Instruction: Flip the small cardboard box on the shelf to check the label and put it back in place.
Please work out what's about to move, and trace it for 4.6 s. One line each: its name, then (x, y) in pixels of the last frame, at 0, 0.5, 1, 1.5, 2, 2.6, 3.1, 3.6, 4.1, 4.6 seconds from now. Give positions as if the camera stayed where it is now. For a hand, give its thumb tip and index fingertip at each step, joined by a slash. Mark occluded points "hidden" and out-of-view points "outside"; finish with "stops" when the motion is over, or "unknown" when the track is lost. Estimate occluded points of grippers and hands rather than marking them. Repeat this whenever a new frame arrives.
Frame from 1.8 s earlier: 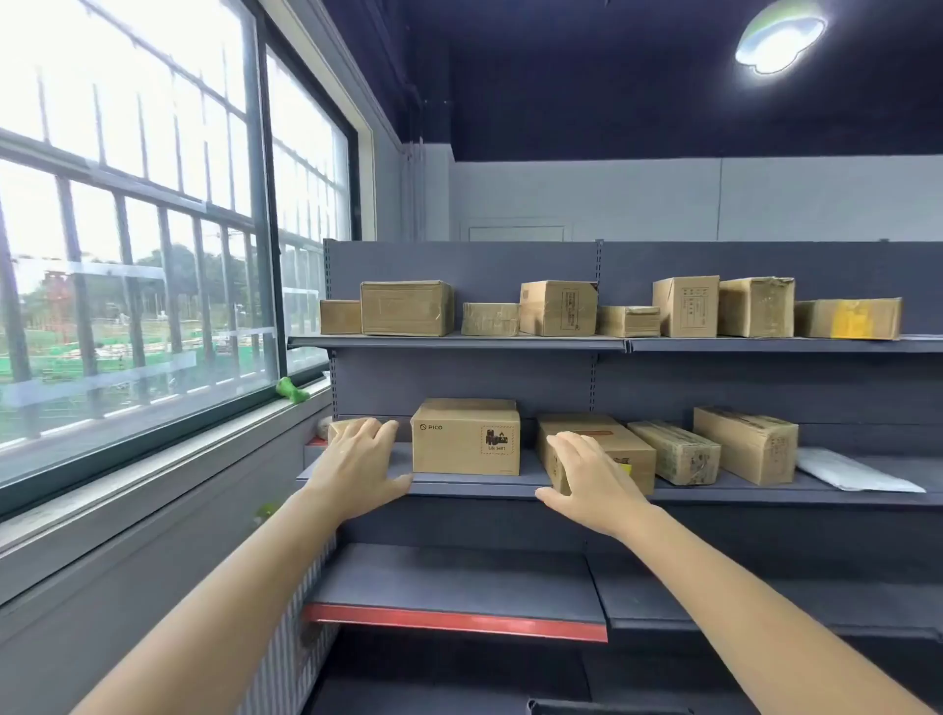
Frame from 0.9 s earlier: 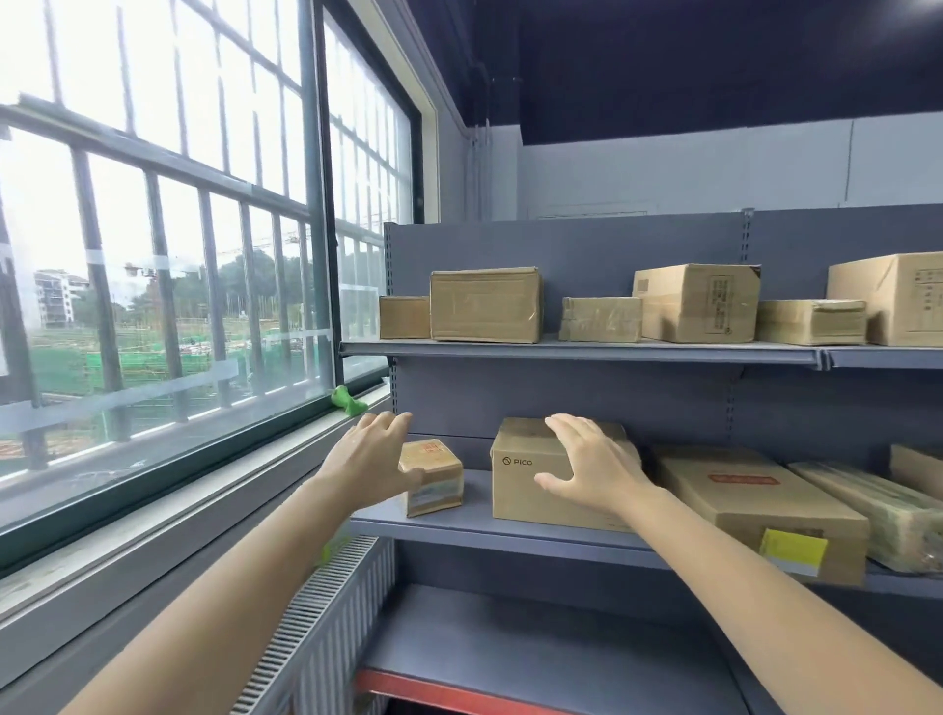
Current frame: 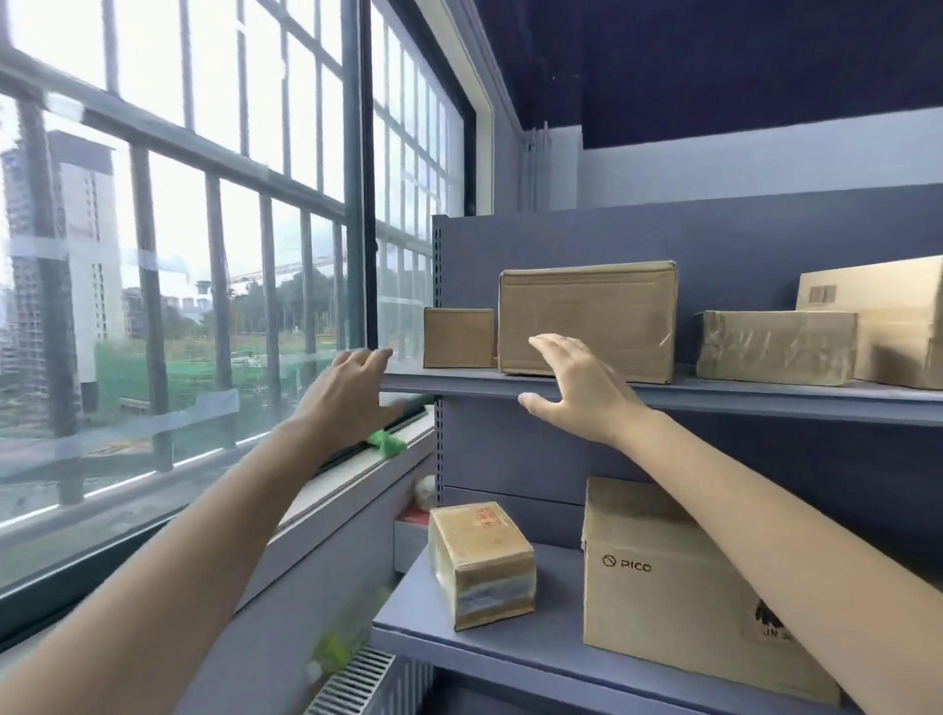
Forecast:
small plain cardboard box: (458, 338) (458, 338) (460, 340) (440, 331) (425, 296) (400, 312) (417, 341) (398, 343) (417, 326) (435, 333)
left hand: (406, 398)/(388, 344) (405, 329)/(393, 297) (420, 330)/(426, 304) (397, 315)/(398, 307) (375, 291)/(389, 307) (319, 356)/(363, 353) (338, 389)/(371, 361) (347, 384)/(370, 353) (379, 375)/(367, 315) (399, 326)/(402, 308)
right hand: (520, 391)/(530, 332) (435, 334)/(450, 292) (446, 336)/(465, 299) (431, 330)/(447, 325) (410, 331)/(403, 302) (375, 344)/(395, 339) (393, 383)/(399, 355) (383, 383)/(390, 349) (417, 317)/(394, 324) (437, 334)/(434, 332)

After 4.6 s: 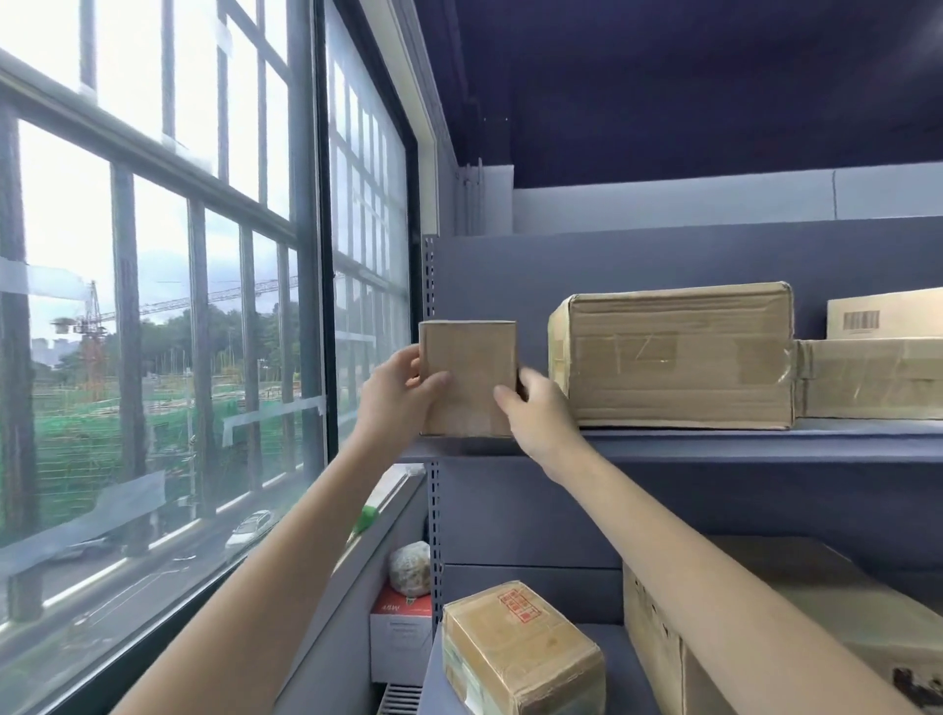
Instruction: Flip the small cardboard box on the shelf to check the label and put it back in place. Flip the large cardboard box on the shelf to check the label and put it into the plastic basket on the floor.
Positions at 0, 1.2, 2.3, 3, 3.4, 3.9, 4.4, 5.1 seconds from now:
small plain cardboard box: (469, 377) (435, 371) stops
large cardboard box with yellow tape: (673, 357) (666, 356) (740, 399) (735, 440) (737, 470) outside hidden hidden
left hand: (444, 372)/(441, 346) (563, 320)/(539, 276) (647, 372)/(661, 386) (688, 454)/(720, 440) (667, 467)/(695, 454) outside unknown
right hand: (497, 381)/(487, 378) (763, 315)/(764, 290) outside (919, 489)/(906, 487) (938, 503)/(919, 499) outside unknown

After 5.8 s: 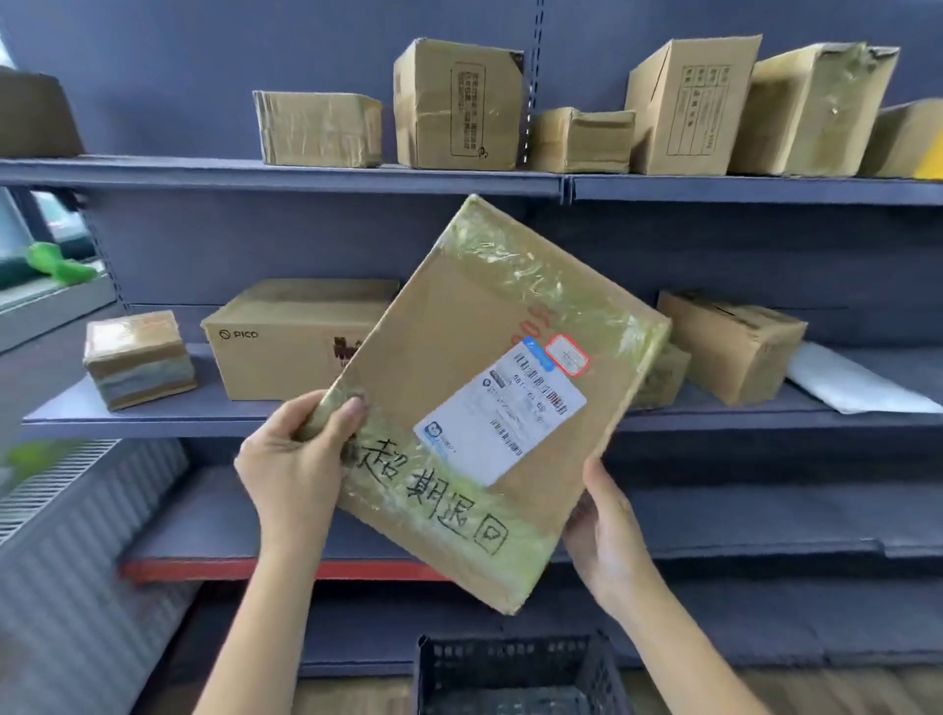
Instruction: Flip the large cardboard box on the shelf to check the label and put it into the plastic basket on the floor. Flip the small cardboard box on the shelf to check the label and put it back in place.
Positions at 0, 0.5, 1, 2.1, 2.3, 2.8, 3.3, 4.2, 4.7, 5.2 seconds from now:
large cardboard box with yellow tape: (489, 404) (499, 580) (509, 669) outside outside outside outside (467, 711) hidden hidden
left hand: (359, 400)/(346, 393) (426, 643)/(414, 611) outside/(436, 710) outside outside/(455, 714) outside outside (427, 610)/(419, 568) (351, 373)/(326, 310) (223, 172)/(192, 107)
right hand: (578, 459)/(543, 446) (566, 605)/(564, 583) (566, 694)/(562, 691) outside outside outside outside (486, 611)/(486, 566) (440, 376)/(440, 314) (381, 160)/(385, 105)

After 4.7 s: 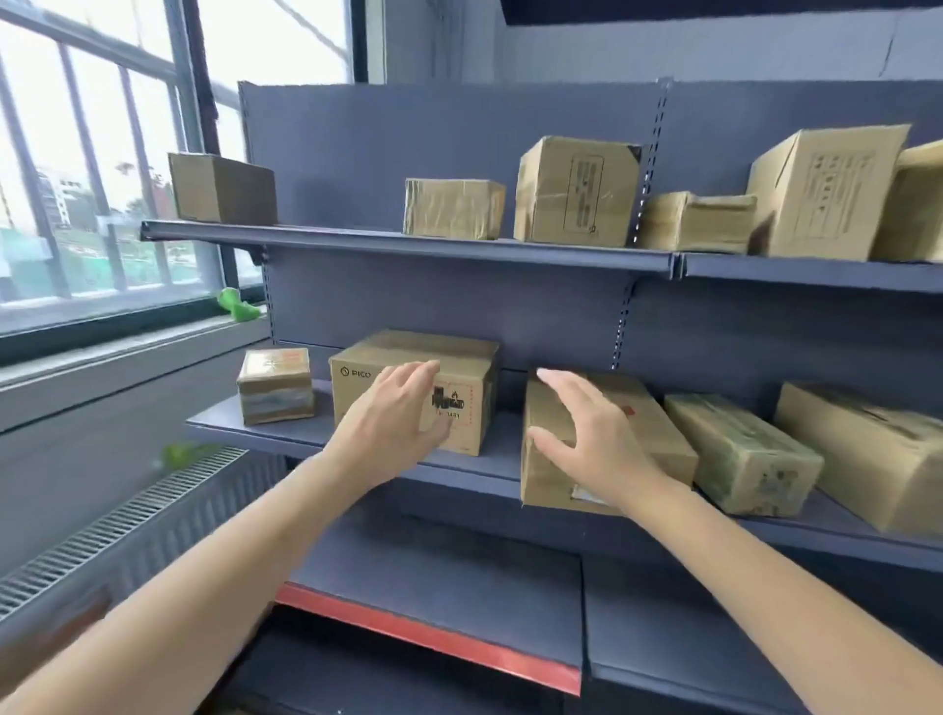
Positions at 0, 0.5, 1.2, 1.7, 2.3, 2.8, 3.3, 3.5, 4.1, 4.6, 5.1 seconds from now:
small taped cardboard box marked AEBE: (454, 208) (454, 208) (456, 214) (423, 194) (413, 209) (384, 148) (371, 162) (368, 188) (347, 170) (330, 192) (335, 206)
left hand: (448, 409)/(436, 349) (376, 233)/(364, 185) (403, 169)/(396, 176) (371, 166)/(371, 161) (348, 169)/(353, 172) (328, 133)/(335, 114) (321, 164)/(304, 117) (307, 186)/(295, 132) (313, 150)/(325, 152) (292, 167)/(304, 145) (300, 190)/(308, 149)
right hand: (530, 424)/(537, 365) (503, 227)/(511, 184) (475, 169)/(505, 169) (445, 183)/(464, 165) (430, 205)/(440, 185) (411, 152)/(414, 134) (396, 174)/(417, 147) (388, 194)/(417, 164) (326, 206)/(392, 148) (324, 193)/(366, 157) (337, 208)/(334, 194)

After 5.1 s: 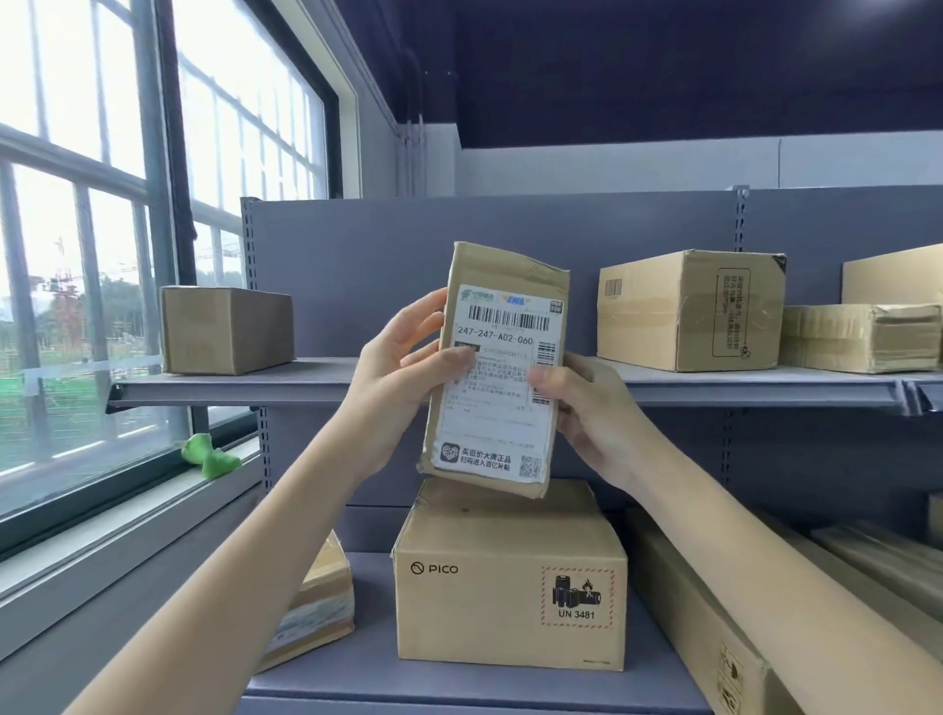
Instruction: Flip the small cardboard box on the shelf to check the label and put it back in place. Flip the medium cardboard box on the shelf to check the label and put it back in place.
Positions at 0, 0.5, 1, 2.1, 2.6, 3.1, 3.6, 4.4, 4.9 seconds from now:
small taped cardboard box marked AEBE: (497, 369) (495, 336) (419, 320) (421, 328) (416, 342) (375, 337) stops
medium cardboard box with red print and black corner: (691, 311) (691, 311) (691, 311) (691, 311) (691, 311) (691, 311) (691, 311) (678, 315) (648, 316)
left hand: (469, 357)/(469, 292) (464, 418)/(466, 334) (413, 324)/(405, 309) (392, 301)/(368, 253) (371, 344)/(364, 302) (336, 341)/(334, 313) (348, 318)/(344, 283) (569, 326)/(558, 297) (617, 276)/(609, 290)
right hand: (517, 375)/(502, 353) (520, 336)/(505, 329) (444, 314)/(424, 311) (471, 279)/(478, 310) (473, 350)/(470, 322) (430, 332)/(428, 327) (446, 327)/(453, 288) (767, 259)/(756, 285) (695, 269)/(721, 244)

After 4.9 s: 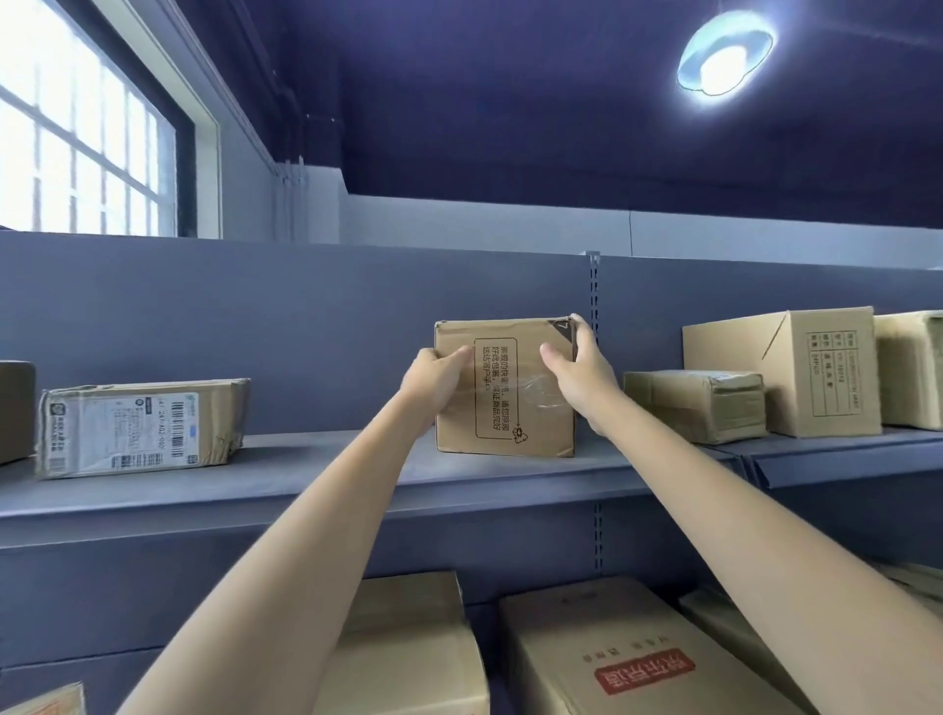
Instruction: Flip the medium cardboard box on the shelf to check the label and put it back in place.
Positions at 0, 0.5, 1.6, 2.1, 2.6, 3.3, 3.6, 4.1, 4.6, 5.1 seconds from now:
medium cardboard box with red print and black corner: (505, 386) (453, 329) (413, 343) (401, 355) (445, 328) (481, 338) (494, 344) (471, 356) (436, 389) (384, 390)
left hand: (465, 345)/(460, 360) (372, 325)/(386, 343) (352, 367)/(240, 274) (285, 344)/(258, 301) (419, 422)/(369, 372) (357, 359)/(351, 323) (382, 351)/(371, 305) (405, 387)/(375, 350) (348, 367)/(307, 273) (334, 407)/(305, 300)
right hand: (545, 339)/(571, 311) (521, 367)/(499, 372) (507, 393)/(506, 383) (483, 320)/(459, 289) (527, 370)/(519, 375) (518, 400)/(591, 378) (550, 385)/(599, 349) (558, 393)/(565, 361) (488, 369)/(537, 290) (417, 371)/(446, 301)

